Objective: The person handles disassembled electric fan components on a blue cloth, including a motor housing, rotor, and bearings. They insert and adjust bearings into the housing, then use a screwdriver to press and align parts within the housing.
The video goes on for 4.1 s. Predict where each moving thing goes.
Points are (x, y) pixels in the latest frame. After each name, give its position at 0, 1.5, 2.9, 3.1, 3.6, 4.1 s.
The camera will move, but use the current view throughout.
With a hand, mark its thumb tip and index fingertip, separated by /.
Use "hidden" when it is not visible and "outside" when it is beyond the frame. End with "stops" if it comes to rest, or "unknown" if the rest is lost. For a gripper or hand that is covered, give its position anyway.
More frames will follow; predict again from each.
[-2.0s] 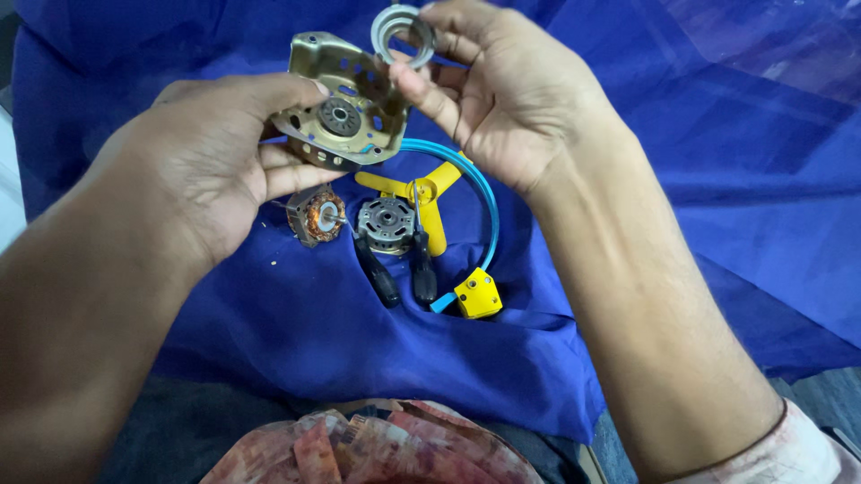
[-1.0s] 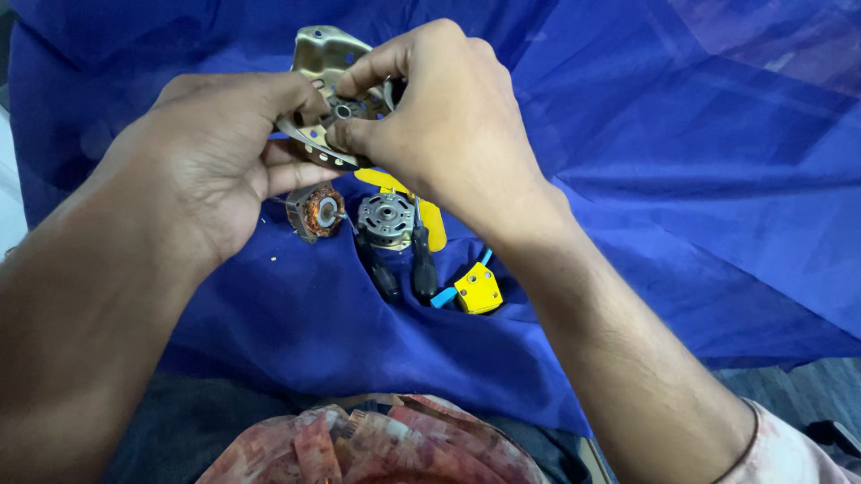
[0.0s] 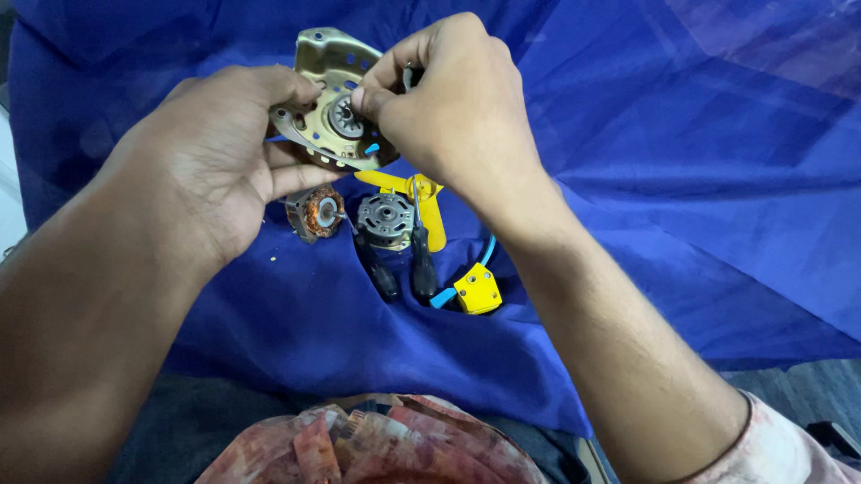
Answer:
brass-coloured motor housing: (334, 102) (331, 99) (339, 106) (341, 103) (347, 81) (408, 108)
silver ring-shaped bearing cap: (410, 78) (400, 83) (413, 91) (406, 102) hidden hidden
left hand: (305, 82)/(324, 84) (313, 89)/(327, 86) (299, 83)/(326, 87) (313, 74)/(331, 79) (324, 94)/(336, 55) (358, 79)/(376, 34)
right hand: (364, 93)/(378, 93) (354, 91)/(359, 77) (363, 105)/(370, 92) (362, 111)/(371, 98) (372, 106)/(359, 97) (388, 116)/(360, 123)

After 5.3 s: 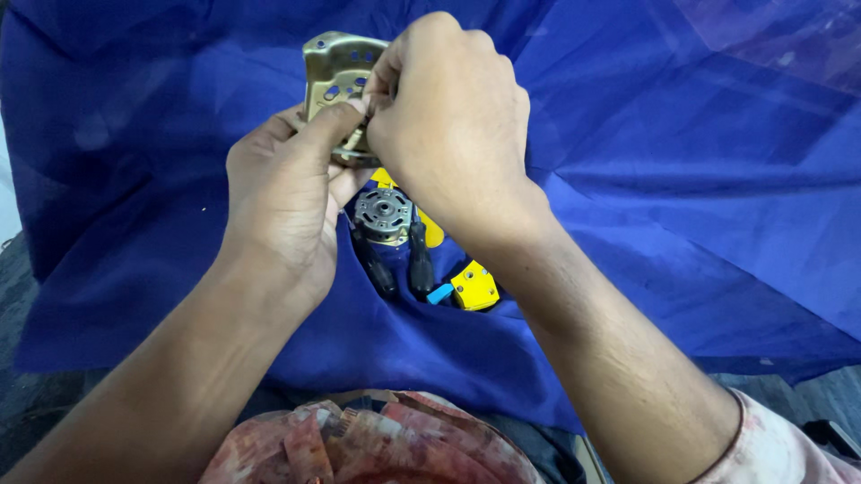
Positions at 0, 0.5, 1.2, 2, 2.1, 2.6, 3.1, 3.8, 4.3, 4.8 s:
brass-coloured motor housing: (342, 94) (338, 103) (328, 110) (342, 105) (343, 103) (335, 101) (334, 101) (334, 102) (344, 115) (343, 127)
silver ring-shaped bearing cap: hidden (399, 92) (396, 106) (399, 89) (404, 88) (397, 92) (400, 91) (397, 94) (404, 98) (411, 78)
dark slotted bearing washer: hidden (350, 115) (350, 124) (349, 117) (351, 116) (349, 113) (350, 116) (347, 117) (349, 127) (341, 136)
left hand: (350, 105)/(360, 103) (338, 113)/(332, 104) (340, 117)/(325, 114) (330, 92)/(317, 90) (325, 98)/(328, 93) (338, 111)/(315, 86) (331, 109)/(318, 84) (334, 106)/(313, 82) (323, 99)/(326, 105) (293, 97)/(319, 118)
right hand: (390, 101)/(387, 98) (379, 111)/(371, 96) (356, 134)/(356, 92) (353, 136)/(368, 98) (356, 134)/(371, 96) (346, 142)/(368, 92) (351, 141)/(370, 86) (351, 141)/(367, 91) (360, 145)/(369, 102) (381, 99)/(388, 71)

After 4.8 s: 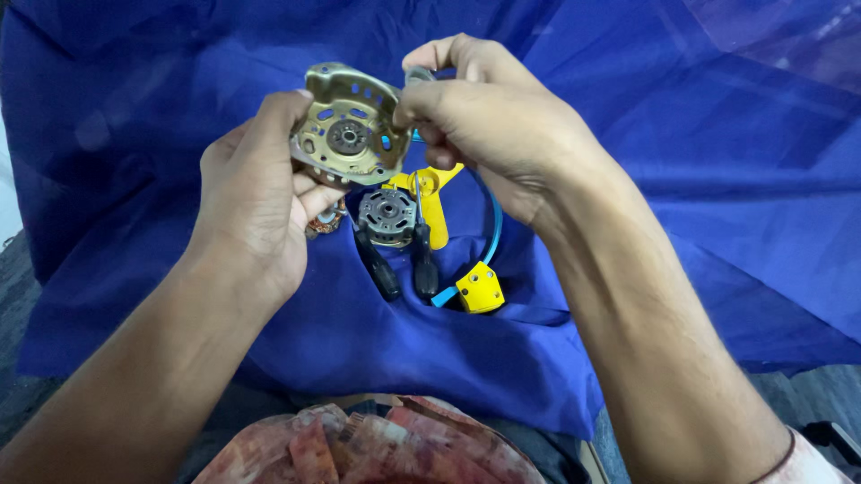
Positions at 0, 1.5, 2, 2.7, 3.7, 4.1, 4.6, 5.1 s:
brass-coloured motor housing: (348, 126) (330, 134) (339, 138) (332, 147) (285, 145) (249, 131) (257, 132) (262, 145)
silver ring-shaped bearing cap: (418, 78) (385, 92) (387, 108) (410, 126) (393, 199) (319, 261) (329, 275) (313, 194)
dark slotted bearing washer: (347, 136) (337, 144) (344, 149) (330, 157) (287, 152) (252, 136) (260, 139) (263, 153)
left hand: (299, 96)/(325, 117) (293, 118)/(315, 122) (311, 124)/(328, 131) (293, 132)/(310, 138) (242, 142)/(263, 139) (200, 127)/(225, 127) (209, 127)/(238, 128) (212, 140)/(236, 135)
right hand: (387, 99)/(394, 70) (401, 41)/(380, 88) (366, 127)/(405, 90) (384, 144)/(395, 109) (375, 200)/(391, 178) (305, 282)/(315, 248) (328, 292)/(324, 260) (336, 215)/(308, 180)

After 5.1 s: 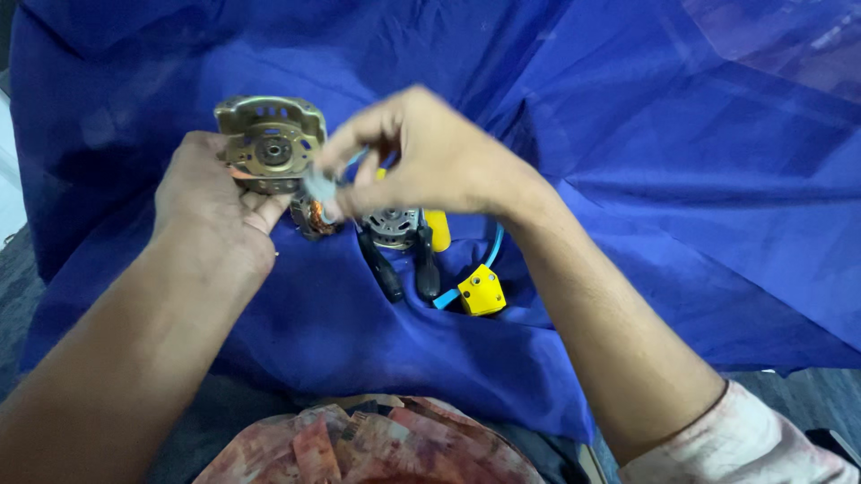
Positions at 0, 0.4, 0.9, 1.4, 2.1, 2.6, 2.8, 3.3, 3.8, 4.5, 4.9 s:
brass-coloured motor housing: (272, 142) (307, 136) (324, 136) (327, 149) (332, 145) (311, 136) (305, 142) (310, 105) (330, 122) (335, 126) (329, 140)
silver ring-shaped bearing cap: (321, 192) (327, 135) (335, 136) (340, 156) (341, 154) (327, 146) (320, 152) (311, 117) (331, 132) (336, 137) (330, 152)
dark slotted bearing washer: (273, 151) (309, 146) (338, 135) (343, 153) (345, 152) hidden hidden hidden hidden hidden hidden
left hand: (223, 137)/(247, 132) (265, 128)/(290, 128) (284, 125)/(309, 126) (293, 137)/(317, 139) (292, 130)/(319, 133) (323, 142)/(310, 131) (320, 154)/(291, 140) (310, 109)/(280, 89) (331, 125)/(324, 114) (338, 133)/(331, 122) (324, 142)/(319, 134)
right hand: (344, 213)/(317, 178) (334, 159)/(325, 108) (344, 162)/(335, 112) (347, 177)/(328, 127) (344, 177)/(329, 128) (334, 171)/(334, 95) (334, 174)/(334, 104) (347, 111)/(335, 118) (352, 125)/(349, 128) (362, 127)/(358, 138) (342, 128)/(342, 141)

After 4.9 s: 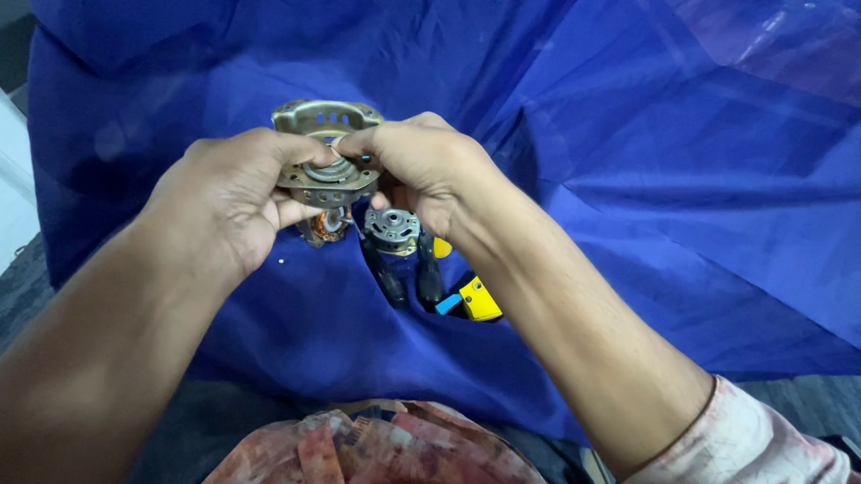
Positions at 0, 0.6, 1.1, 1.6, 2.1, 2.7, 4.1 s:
brass-coloured motor housing: (327, 152) (326, 133) (324, 76) (339, 76) (324, 116) (318, 75) (307, 74)
silver ring-shaped bearing cap: (328, 163) (323, 140) (322, 63) hidden hidden hidden hidden
left hand: (322, 154)/(317, 146) (322, 140)/(291, 108) (323, 89)/(244, 84) (281, 54)/(329, 62) (307, 71)/(300, 74) (281, 26)/(290, 15) (258, 49)/(293, 40)
right hand: (339, 139)/(340, 152) (342, 128)/(331, 129) (353, 72)/(354, 36) (394, 108)/(352, 28) (363, 152)/(346, 106) (362, 45)/(345, 32) (339, 44)/(349, 4)

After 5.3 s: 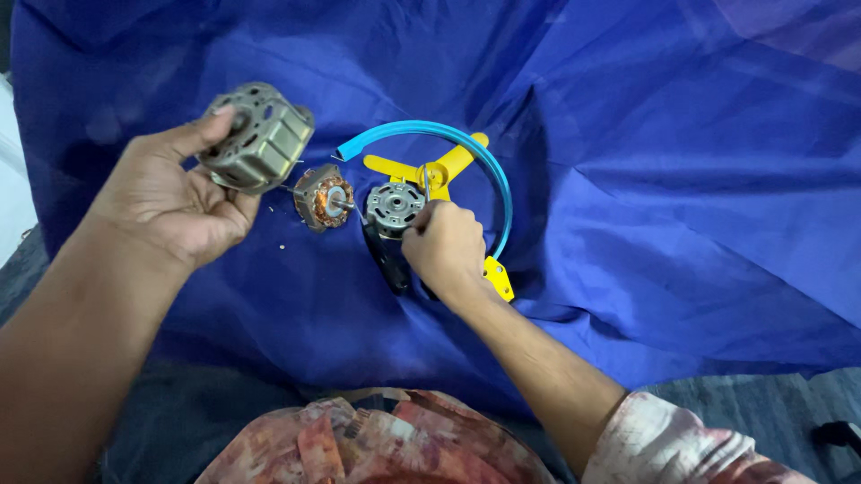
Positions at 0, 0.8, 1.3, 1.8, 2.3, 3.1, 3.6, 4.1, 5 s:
brass-coloured motor housing: (256, 137) (228, 84) (239, 48) (250, 44) (236, 57) (219, 45) (233, 48) (234, 44) (232, 51)
large black-handled screwdriver: (428, 202) (385, 207) (385, 183) (400, 169) (388, 157) (404, 140) (411, 142) (409, 144) (416, 132)
left hand: (223, 114)/(233, 125) (188, 67)/(206, 58) (206, 25)/outside (210, 15)/outside (172, 23)/(193, 30) outside (160, 9)/outside outside outside
right hand: (418, 230)/(419, 227) (379, 183)/(348, 199) (369, 156)/(332, 157) (381, 152)/(345, 144) (366, 139)/(327, 130) (394, 132)/(350, 114) (403, 129)/(358, 109) (404, 124)/(352, 105) (403, 118)/(360, 91)

